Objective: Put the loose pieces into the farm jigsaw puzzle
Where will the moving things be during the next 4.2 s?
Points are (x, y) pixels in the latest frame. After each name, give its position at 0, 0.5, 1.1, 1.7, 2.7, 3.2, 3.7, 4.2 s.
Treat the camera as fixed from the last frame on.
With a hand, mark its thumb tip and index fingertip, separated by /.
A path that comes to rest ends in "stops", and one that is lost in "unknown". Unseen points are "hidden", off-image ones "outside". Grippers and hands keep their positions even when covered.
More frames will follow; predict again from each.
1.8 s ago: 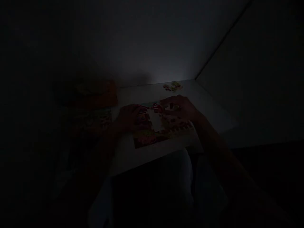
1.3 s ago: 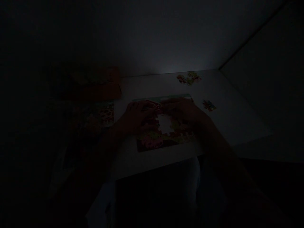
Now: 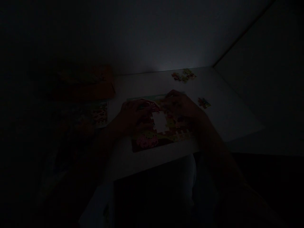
blue overalls puzzle piece: (204, 103) (204, 103) (203, 102) (162, 124) stops
left hand: (151, 125)/(155, 108) (148, 120)/(147, 103) (149, 121)/(147, 103) (154, 124)/(157, 108) (155, 127)/(156, 106) (152, 122)/(153, 105) (147, 113)/(145, 101) (149, 113)/(146, 101)
right hand: (164, 106)/(160, 102) (197, 88)/(203, 84) (199, 106)/(206, 103) (167, 130)/(164, 120) (166, 127)/(165, 121) (166, 122)/(166, 114) (174, 81)/(182, 77) (175, 77)/(180, 75)

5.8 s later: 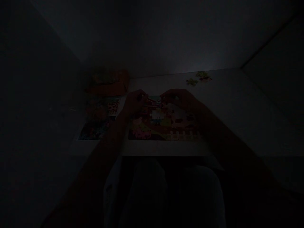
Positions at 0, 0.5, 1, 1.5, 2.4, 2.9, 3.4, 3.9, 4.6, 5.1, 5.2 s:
farmer face puzzle piece: (159, 101) (161, 101) (162, 100) (179, 88) (175, 95) (179, 92) (180, 90) (179, 92) (178, 94) stops
left hand: (147, 95)/(144, 98) (150, 98)/(148, 100) (150, 97)/(148, 100) (150, 97)/(148, 99) (150, 97)/(148, 99) (148, 89)/(148, 98) (146, 87)/(148, 98) (148, 87)/(148, 98) stops
right hand: (162, 99)/(160, 97) (165, 99)/(163, 97) (165, 98)/(163, 97) (182, 83)/(181, 82) (174, 93)/(173, 91) (179, 88)/(178, 85) (182, 85)/(181, 85) (180, 87)/(179, 87) (178, 90)/(177, 88) (177, 91)/(175, 90) (177, 91)/(176, 91)

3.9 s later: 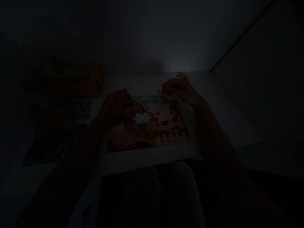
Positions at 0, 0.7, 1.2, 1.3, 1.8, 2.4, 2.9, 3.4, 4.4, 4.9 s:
farmer face puzzle piece: (163, 94) (162, 96) (162, 95) (162, 96) (157, 97) (144, 103) (142, 103) (144, 109) (141, 119) (141, 120)
left hand: (128, 88)/(130, 100) (129, 89)/(129, 100) (129, 89)/(129, 100) (130, 89)/(129, 101) (129, 90)/(129, 101) (130, 89)/(129, 101) (130, 90)/(130, 102) (147, 104)/(145, 97) (139, 103)/(133, 94) (141, 119)/(138, 100)
right hand: (164, 88)/(163, 88) (162, 92)/(160, 89) (161, 92)/(159, 91) (161, 93)/(159, 92) (157, 88)/(156, 87) (150, 99)/(147, 92) (151, 101)/(148, 96) (142, 108)/(144, 91) (149, 122)/(145, 116) (148, 124)/(143, 116)

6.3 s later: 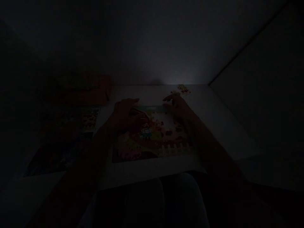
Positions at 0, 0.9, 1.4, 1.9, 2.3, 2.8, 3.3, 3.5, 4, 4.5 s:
green puzzle piece with pink tab: (175, 93) (181, 91) hidden (188, 103) (167, 115) (162, 116) (162, 115) (165, 116) (169, 116) (171, 115)
left hand: (142, 116)/(139, 102) (142, 112)/(137, 95) (141, 112)/(136, 95) (140, 113)/(136, 94) (142, 113)/(138, 93) (142, 114)/(137, 94) stops
right hand: (164, 105)/(164, 101) (184, 88)/(188, 92) unknown

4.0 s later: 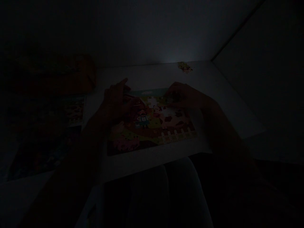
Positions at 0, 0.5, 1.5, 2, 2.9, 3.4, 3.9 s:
green puzzle piece with fence: (183, 65) (183, 65) (183, 65) (192, 55) (229, 14) hidden hidden
right hand: (167, 107)/(165, 99) (170, 105)/(166, 97) (175, 84)/(176, 78) unknown

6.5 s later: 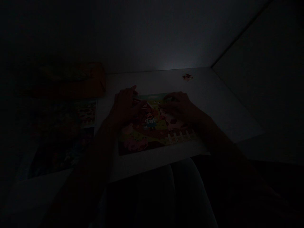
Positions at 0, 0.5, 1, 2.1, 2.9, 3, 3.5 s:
cow-spotted puzzle piece: (188, 77) (188, 77) (186, 77) (192, 79) (176, 106) (175, 107) (175, 110)
right hand: (164, 110)/(159, 106) (179, 88)/(185, 79) (181, 81)/(189, 79) (199, 81)/(201, 85) (177, 108)/(173, 102) (176, 109)/(175, 105) (178, 111)/(174, 108)

